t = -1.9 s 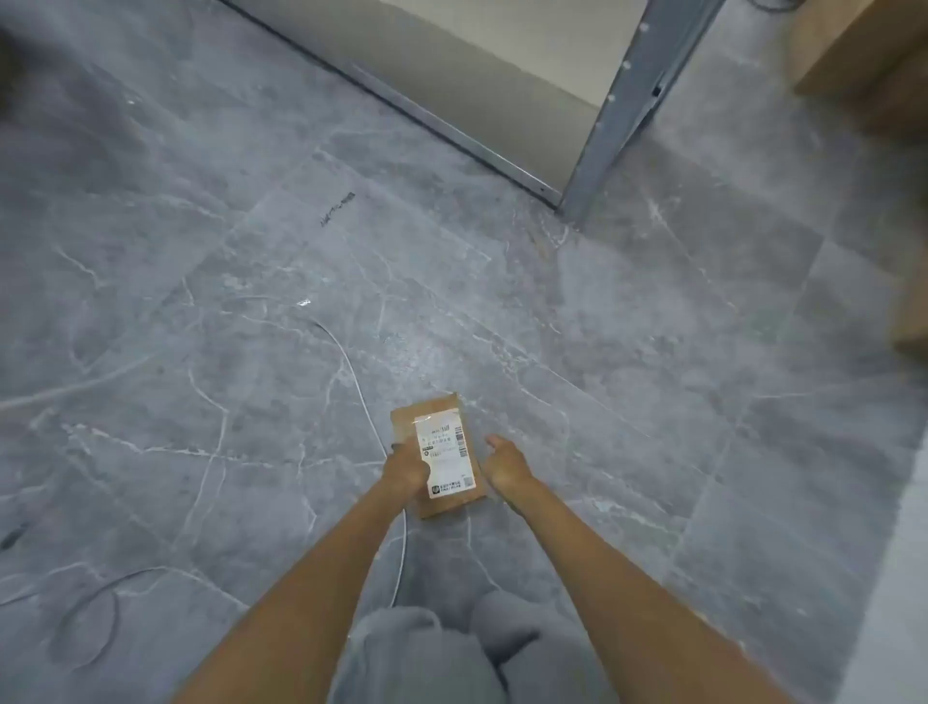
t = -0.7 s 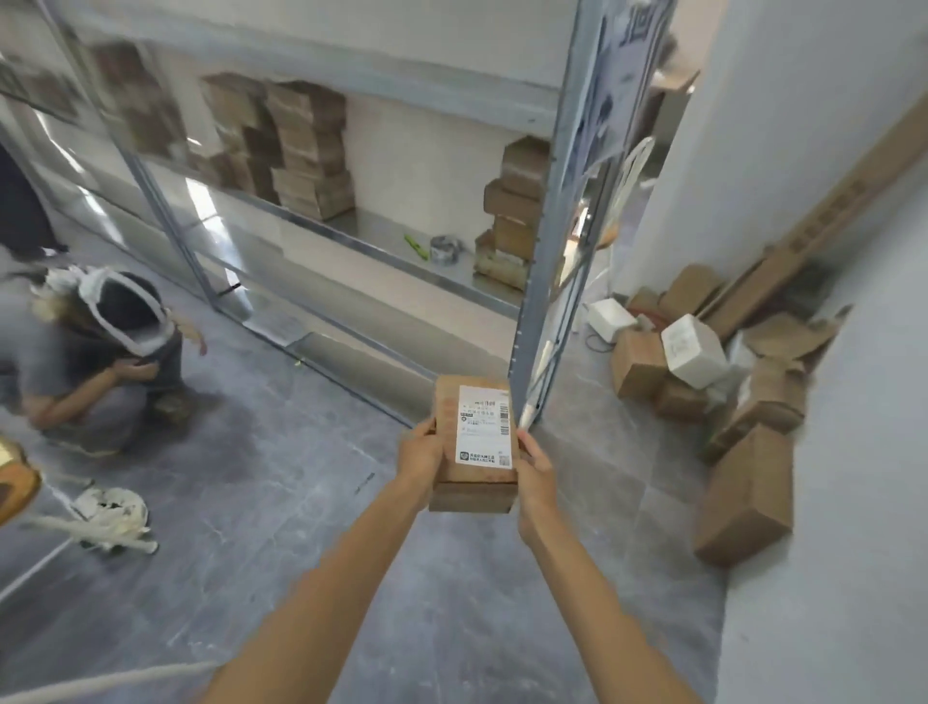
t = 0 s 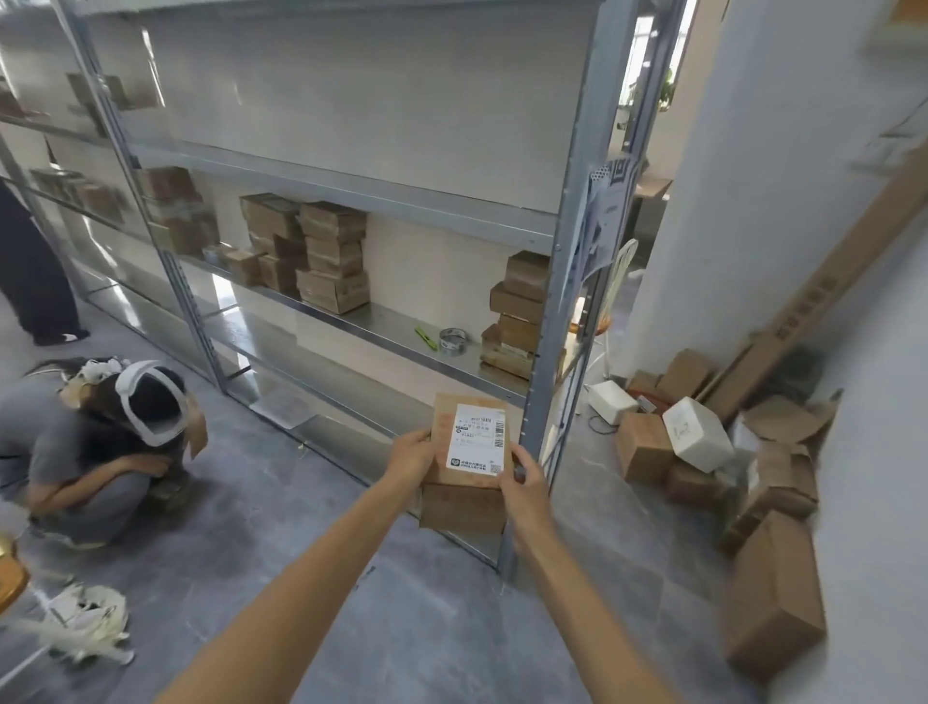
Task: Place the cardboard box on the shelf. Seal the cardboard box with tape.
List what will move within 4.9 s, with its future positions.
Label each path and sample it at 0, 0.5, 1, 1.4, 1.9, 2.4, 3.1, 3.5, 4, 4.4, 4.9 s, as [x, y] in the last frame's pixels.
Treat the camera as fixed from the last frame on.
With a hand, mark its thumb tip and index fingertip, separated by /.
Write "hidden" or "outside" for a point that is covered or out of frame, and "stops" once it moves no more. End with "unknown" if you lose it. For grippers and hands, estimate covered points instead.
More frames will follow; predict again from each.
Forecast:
cardboard box with white shipping label: [471, 460] [430, 374] [421, 333] [410, 318] [398, 304] [380, 301] [390, 304] [387, 295] [391, 309] stops
left hand: [441, 450]/[453, 436] [406, 369]/[407, 355] [398, 331]/[406, 320] [389, 318]/[394, 312] [378, 296]/[382, 297] [362, 302]/[369, 302] [378, 309]/[385, 313] [356, 289]/[356, 293] [375, 296]/[366, 308] [373, 299]/[373, 298] [371, 291]/[373, 297]
right hand: [496, 467]/[500, 440] [445, 379]/[461, 363] [439, 336]/[448, 324] [427, 320]/[435, 309] [410, 310]/[420, 301] [396, 302]/[403, 299] [422, 307]/[416, 299] [428, 305]/[429, 301] [407, 319]/[423, 311] [410, 305]/[422, 301] [412, 304]/[416, 310]

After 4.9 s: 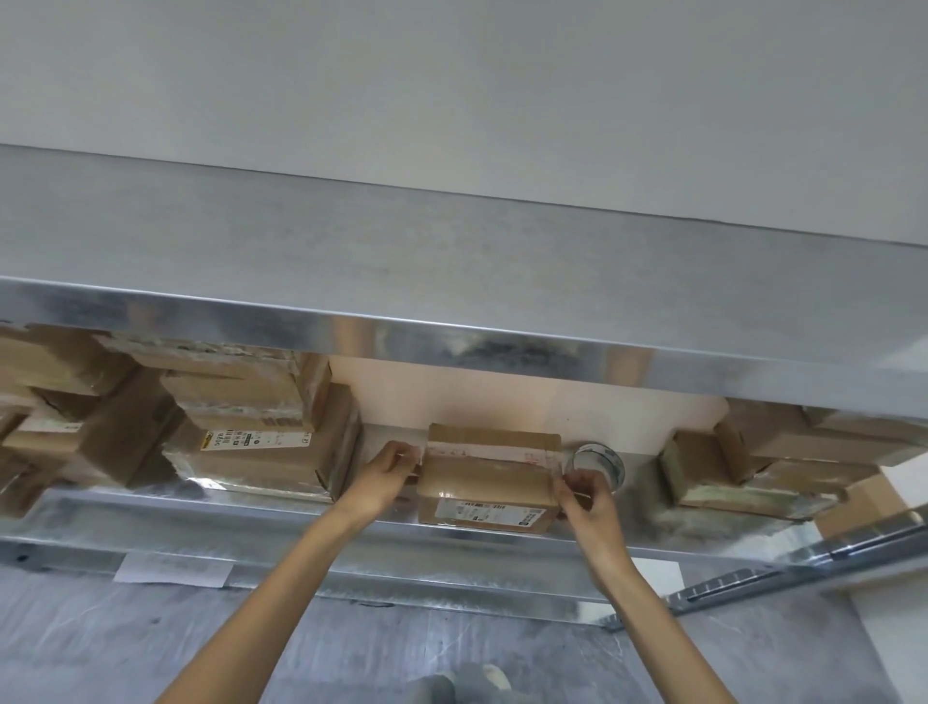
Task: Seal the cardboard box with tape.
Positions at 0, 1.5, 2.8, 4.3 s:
roll of clear tape: [596, 467] [603, 469] [539, 445] [562, 458]
left hand: [415, 452]/[416, 456] [448, 470]/[432, 457] [536, 427]/[528, 409] [536, 402]/[542, 415]
right hand: [552, 475]/[560, 479] [609, 494]/[603, 495] [551, 470]/[541, 457] [600, 435]/[564, 428]

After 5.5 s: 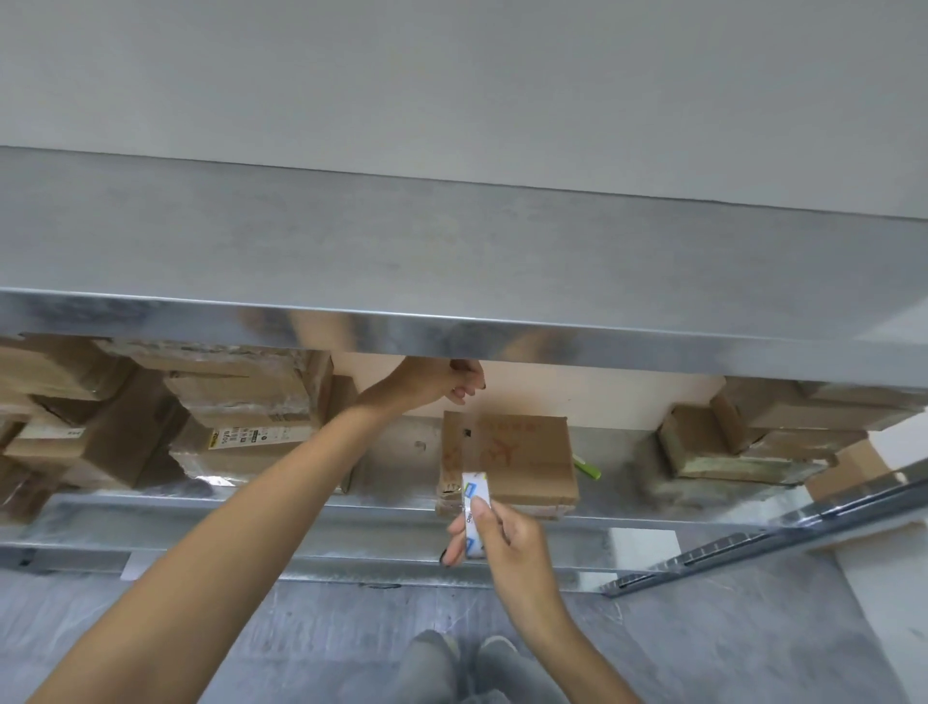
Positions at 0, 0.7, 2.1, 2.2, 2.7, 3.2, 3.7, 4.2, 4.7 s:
roll of clear tape: [476, 514] [472, 528] [476, 537] [477, 537] [472, 538] [483, 519] [490, 556] [481, 549] [478, 527]
left hand: [477, 381]/[478, 384] [466, 392]/[470, 396] [477, 458]/[461, 433] [480, 445]/[455, 434] [485, 510]/[471, 407] [499, 466]/[492, 433] [483, 433]/[494, 425] [482, 419]/[482, 431] [467, 421]/[474, 415]
right hand: [475, 501]/[452, 536] [465, 487]/[448, 538] [470, 497]/[459, 540] [468, 498]/[459, 540] [467, 541]/[445, 554] [480, 503]/[455, 536] [483, 514]/[473, 564] [478, 504]/[469, 554] [477, 482]/[467, 532]

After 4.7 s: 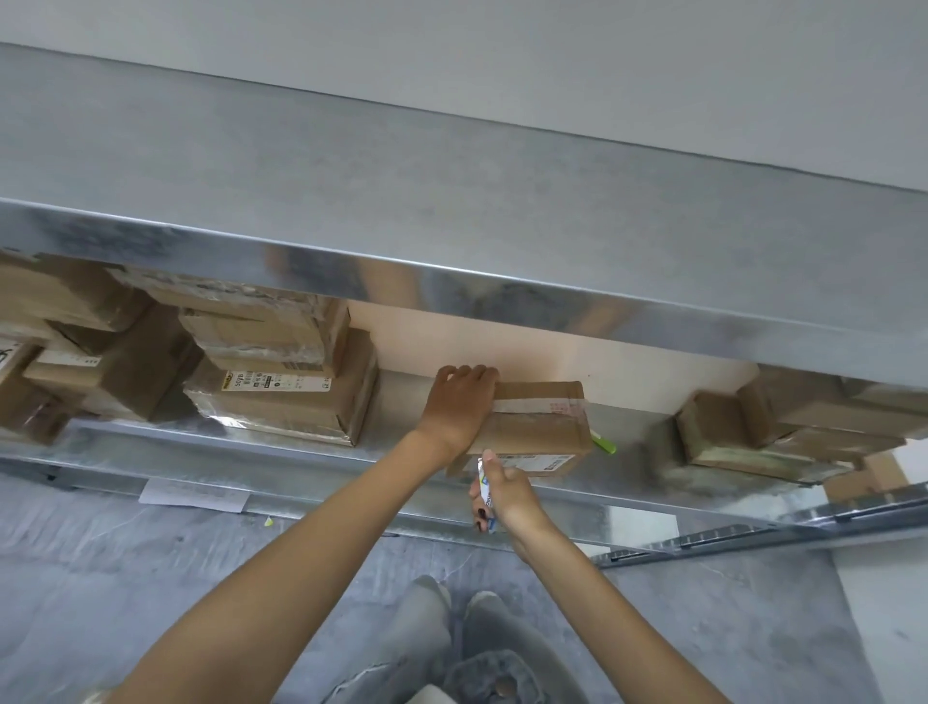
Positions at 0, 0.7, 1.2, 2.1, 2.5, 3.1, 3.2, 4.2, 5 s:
left hand: [484, 387]/[491, 382] [505, 455]/[502, 364] [510, 412]/[507, 372] [503, 386]/[497, 396] [503, 382]/[503, 376] [504, 380]/[502, 371] [504, 380]/[502, 371] [506, 386]/[503, 374] [506, 388]/[504, 377]
right hand: [489, 449]/[475, 497] [480, 482]/[457, 499] [489, 472]/[472, 525] [488, 459]/[467, 502] [481, 456]/[461, 496] stops

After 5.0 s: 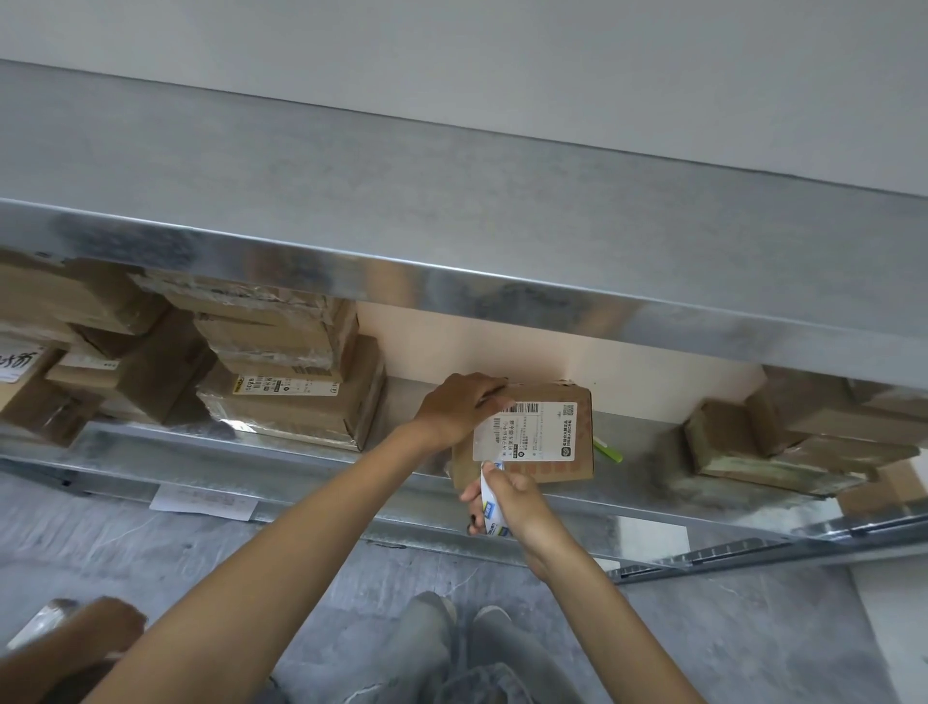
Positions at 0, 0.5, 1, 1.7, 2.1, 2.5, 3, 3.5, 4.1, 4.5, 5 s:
roll of clear tape: [493, 501] [495, 506] [500, 502] [490, 492] [480, 516] [486, 507] [483, 519] [481, 506] [486, 476] [486, 473] [488, 484]
left hand: [511, 394]/[509, 383] [511, 397]/[510, 383] [518, 418]/[511, 381] [502, 413]/[509, 371] [502, 432]/[508, 397] [498, 424]/[516, 390] [498, 446]/[507, 394] [513, 417]/[507, 386] [521, 380]/[499, 401] [511, 389]/[495, 404] [509, 384]/[484, 415]
right hand: [486, 462]/[463, 501] [488, 467]/[465, 506] [492, 465]/[472, 501] [491, 468]/[469, 509] [479, 489]/[462, 538] [473, 516]/[466, 523] [488, 525]/[484, 523] [484, 493]/[465, 512] [494, 448]/[475, 486] [496, 434]/[479, 483] [492, 465]/[474, 500]

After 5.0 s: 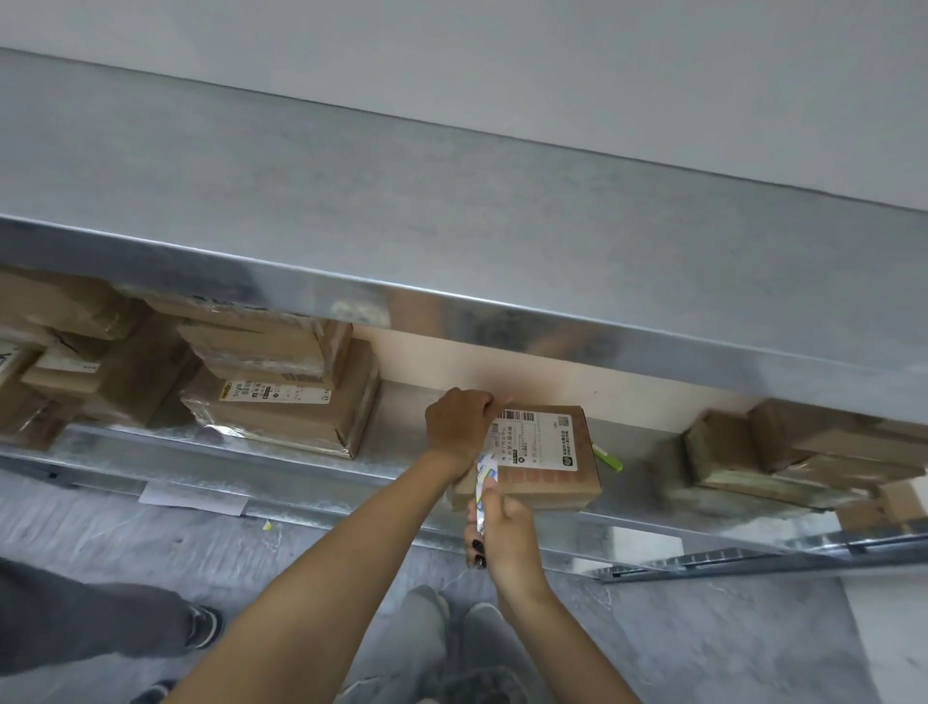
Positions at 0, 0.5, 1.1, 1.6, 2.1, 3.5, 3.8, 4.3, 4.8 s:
roll of clear tape: [484, 501] [486, 520] [489, 537] [497, 516] [493, 496] [488, 486] [493, 495] stops
green utility knife: [608, 457] [608, 457] [608, 457] [608, 457] [608, 457] [607, 420] [580, 410] [556, 420] [572, 412]
left hand: [507, 392]/[481, 424] [504, 395]/[485, 425] [467, 486]/[459, 505] [498, 461]/[482, 465] [502, 450]/[490, 458] [492, 433]/[487, 431] [498, 447]/[490, 440] stops
right hand: [489, 481]/[470, 518] [485, 499]/[474, 538] [492, 503]/[471, 547] [496, 484]/[467, 490] [538, 443]/[522, 480] [613, 430]/[608, 434] [584, 429]/[567, 421] [573, 438]/[561, 445] [583, 426]/[572, 430]

